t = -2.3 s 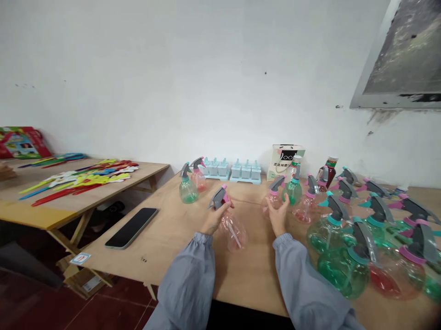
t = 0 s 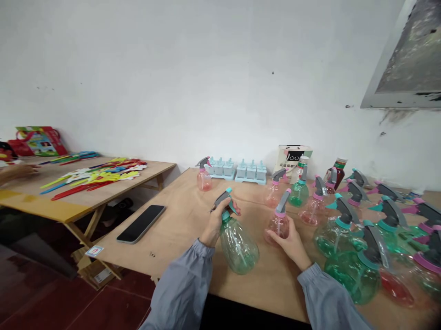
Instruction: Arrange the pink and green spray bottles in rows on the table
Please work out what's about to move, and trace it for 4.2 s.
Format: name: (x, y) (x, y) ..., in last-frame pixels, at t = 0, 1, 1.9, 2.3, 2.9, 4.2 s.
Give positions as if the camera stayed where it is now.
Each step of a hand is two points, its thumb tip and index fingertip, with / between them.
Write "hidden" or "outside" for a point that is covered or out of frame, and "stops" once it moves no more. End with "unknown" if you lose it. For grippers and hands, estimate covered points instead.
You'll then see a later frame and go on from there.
pink spray bottle: (278, 223) (278, 223) (291, 217) (284, 214) stops
green spray bottle: (237, 240) (242, 241) (267, 234) stops
pink spray bottle: (203, 178) (203, 178) (203, 178) (209, 176) (228, 215) (227, 233)
left hand: (232, 198)/(234, 207) (249, 207)/(248, 214) (214, 179)/(211, 179) (212, 170)/(209, 168) (222, 192)/(223, 187) (217, 191)/(222, 197)
right hand: (268, 230)/(280, 216) (269, 230)/(280, 215) (279, 222)/(297, 210) (278, 221)/(292, 209) (278, 222)/(289, 209) (278, 223)/(288, 210)

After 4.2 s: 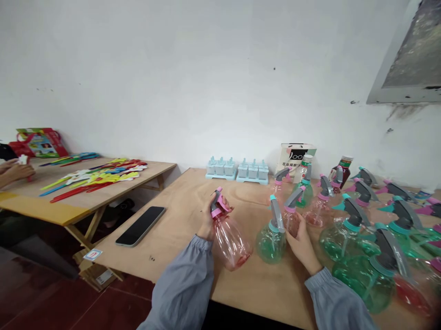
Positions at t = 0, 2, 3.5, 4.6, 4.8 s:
pink spray bottle: (291, 218) (290, 215) (285, 220) (275, 227) (272, 229)
green spray bottle: (272, 239) (274, 243) (254, 244) (193, 191) (195, 191)
pink spray bottle: (229, 237) (205, 179) stops
left hand: (218, 193)/(223, 198) (287, 237)/(278, 206) (248, 196)/(249, 207) (205, 187)/(190, 182) (198, 185)/(179, 181)
right hand: (282, 225)/(292, 211) (280, 225)/(290, 211) (278, 225)/(290, 211) (267, 235)/(278, 219) (265, 238)/(272, 219)

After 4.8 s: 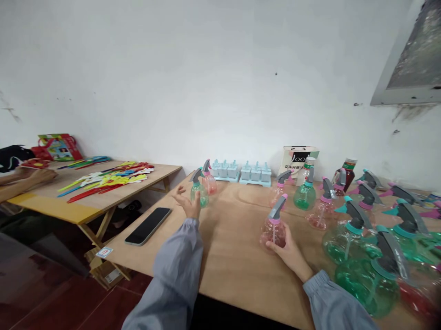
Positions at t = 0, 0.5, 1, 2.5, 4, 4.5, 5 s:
pink spray bottle: (274, 229) (251, 233) (254, 235) (251, 252) (183, 207) stops
pink spray bottle: (279, 190) (279, 190) (281, 192) (281, 221) (266, 237) (250, 240) (252, 252)
green spray bottle: (370, 280) (370, 280) (370, 280) (370, 280) (370, 280) (370, 280) (322, 268)
left hand: (202, 187)/(184, 183) (263, 223)/(258, 214) (251, 220)/(248, 206) (243, 207)/(243, 219) (265, 246)/(252, 201) (254, 223)/(248, 218) (241, 216)/(241, 205)
right hand: (266, 238)/(274, 220) (276, 224)/(272, 211) (272, 198)/(289, 194) (278, 230)/(293, 221) (257, 251)/(272, 230) unknown

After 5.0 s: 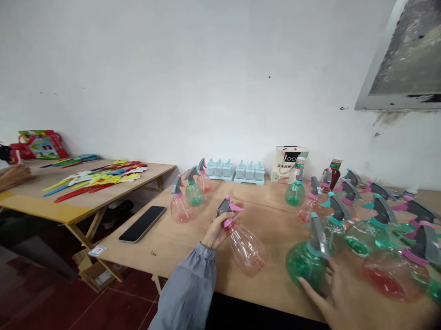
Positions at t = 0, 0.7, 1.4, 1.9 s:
pink spray bottle: (244, 244) (229, 261) (230, 261) (164, 239)
green spray bottle: (308, 258) (283, 231) stops
left hand: (235, 212)/(235, 203) (223, 204)/(233, 213) (224, 205)/(230, 213) (174, 208)/(169, 205)
right hand: (303, 277)/(321, 254) (279, 244)/(293, 226) stops

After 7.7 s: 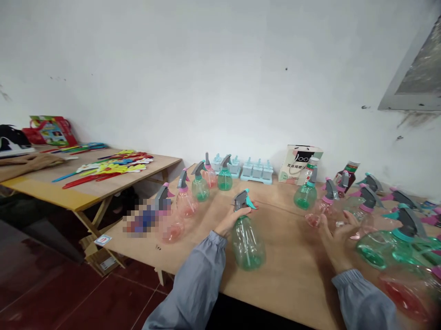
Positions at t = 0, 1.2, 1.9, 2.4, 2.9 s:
green spray bottle: (247, 238) (224, 219) (219, 189) stops
pink spray bottle: (323, 208) (324, 208) (288, 221) (264, 227) (252, 233)
left hand: (252, 208)/(252, 201) (238, 206)/(236, 196) (227, 176)/(212, 168) (274, 214)/(266, 193) (253, 205)/(254, 197)
right hand: (321, 216)/(344, 210) (308, 214)/(334, 207) (284, 230)/(294, 216) (272, 233)/(277, 214) (297, 195)/(316, 192)

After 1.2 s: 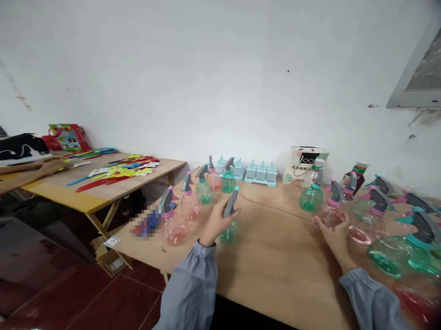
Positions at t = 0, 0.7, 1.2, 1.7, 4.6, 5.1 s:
green spray bottle: (228, 223) (222, 192) stops
pink spray bottle: (331, 212) (294, 226) (268, 232) (256, 238) (215, 211) (215, 211)
green spray bottle: (311, 196) (311, 196) (311, 196) (312, 196) (286, 242) (263, 253)
left hand: (241, 210)/(240, 200) (231, 179)/(215, 171) (279, 218)/(270, 196) (257, 209)/(258, 200) (284, 244)/(261, 204) (273, 231)/(268, 212)
right hand: (315, 217)/(343, 211) (289, 234)/(300, 220) (277, 237)/(282, 218) (302, 198)/(322, 195) (280, 260)/(290, 236) unknown

